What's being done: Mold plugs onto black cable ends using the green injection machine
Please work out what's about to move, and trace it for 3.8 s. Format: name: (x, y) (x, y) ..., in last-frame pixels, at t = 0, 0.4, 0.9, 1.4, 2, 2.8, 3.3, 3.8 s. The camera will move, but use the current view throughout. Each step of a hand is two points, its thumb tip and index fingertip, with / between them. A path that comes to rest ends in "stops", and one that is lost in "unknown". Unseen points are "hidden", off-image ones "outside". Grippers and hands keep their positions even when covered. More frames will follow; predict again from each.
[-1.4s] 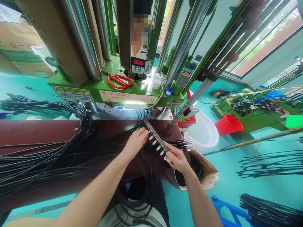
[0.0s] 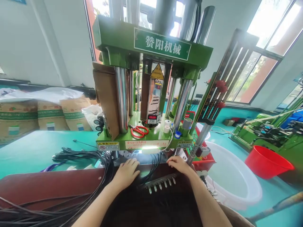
bunch of black cables: (153, 168) (153, 168) (153, 168) (153, 168) (153, 168) (153, 168) (153, 168) (151, 158)
right hand: (169, 162)/(166, 164) (169, 161)/(166, 163) (169, 161)/(166, 163) (169, 161)/(167, 163) (168, 160)/(167, 162) (169, 161)/(166, 162) (160, 141)/(158, 139) (148, 137)/(149, 134)

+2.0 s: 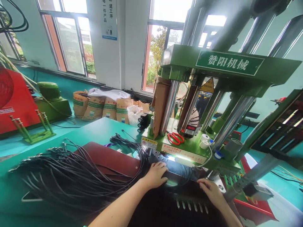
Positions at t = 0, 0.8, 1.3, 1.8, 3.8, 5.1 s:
bunch of black cables: (184, 180) (184, 180) (184, 180) (185, 171) (193, 173) (122, 145)
left hand: (166, 179)/(169, 173) (165, 178)/(168, 172) (165, 178)/(168, 173) (165, 176)/(167, 173) (190, 163)/(197, 166) (130, 136)/(127, 143)
right hand: (200, 182)/(196, 183) (200, 183)/(196, 183) (193, 156)/(190, 153) (181, 147)/(181, 144) (196, 148)/(193, 149) (208, 189)/(202, 184)

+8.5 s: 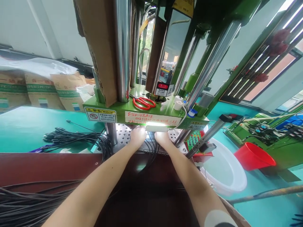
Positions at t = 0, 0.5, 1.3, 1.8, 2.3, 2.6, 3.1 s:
right hand: (157, 132)/(155, 131) (153, 133)/(152, 132) (153, 131)/(152, 132) (153, 131)/(152, 131) (148, 132)/(148, 132) (148, 131)/(148, 131) (156, 132)/(155, 133)

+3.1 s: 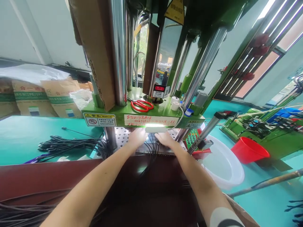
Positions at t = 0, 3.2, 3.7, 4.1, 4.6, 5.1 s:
bunch of black cables: (153, 151) (149, 167) stops
right hand: (155, 133)/(154, 134) (199, 212)/(197, 201) (198, 212)/(196, 203) (198, 212)/(197, 204) (197, 212)/(196, 204) (202, 215)/(198, 200)

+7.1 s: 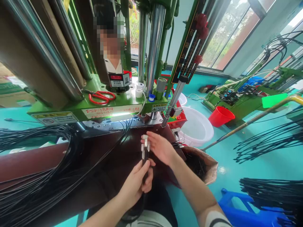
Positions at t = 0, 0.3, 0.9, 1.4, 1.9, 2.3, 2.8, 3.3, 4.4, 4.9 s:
metal plug holder bar: (135, 129) (135, 129) (135, 129) (138, 129) (147, 139) (149, 137) (153, 136) (148, 139) (148, 139) (144, 141)
bunch of black cables: (145, 172) (147, 171) (144, 171) (133, 176) (139, 180) (142, 181) (142, 180) (142, 181) (141, 183) (140, 185)
left hand: (151, 160)/(155, 165) (151, 156)/(155, 160) (147, 149)/(149, 156) (139, 149)/(137, 154) (151, 152)/(147, 158) (157, 153)/(151, 158) (149, 148)/(146, 153) (153, 150)/(149, 156) (141, 145)/(140, 150) (148, 149)/(144, 153)
right hand: (152, 137)/(144, 136) (145, 142)/(134, 138) (140, 152)/(128, 144) (149, 132)/(144, 129) (156, 147)/(153, 149) (157, 148)/(152, 146) (159, 148)/(156, 143) (157, 150)/(153, 144) (157, 149)/(153, 143) (155, 151)/(151, 145)

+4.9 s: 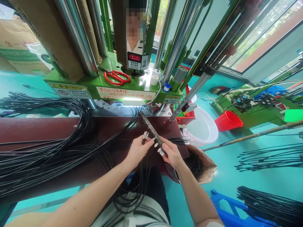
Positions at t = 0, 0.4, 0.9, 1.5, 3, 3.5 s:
metal plug holder bar: (152, 131) (151, 134) (152, 133) (153, 135) (146, 138) (145, 139)
bunch of black cables: (143, 172) (143, 173) (143, 172) (143, 173) (138, 171) (137, 174)
left hand: (155, 140)/(151, 143) (153, 140)/(149, 144) (149, 137)/(146, 140) (142, 131)/(139, 137) (138, 133)/(131, 145) (136, 133)/(131, 144)
right hand: (162, 143)/(157, 136) (159, 144)/(156, 138) (161, 143)/(157, 137) (162, 144)/(157, 137) (160, 148)/(153, 142) (159, 150)/(153, 143)

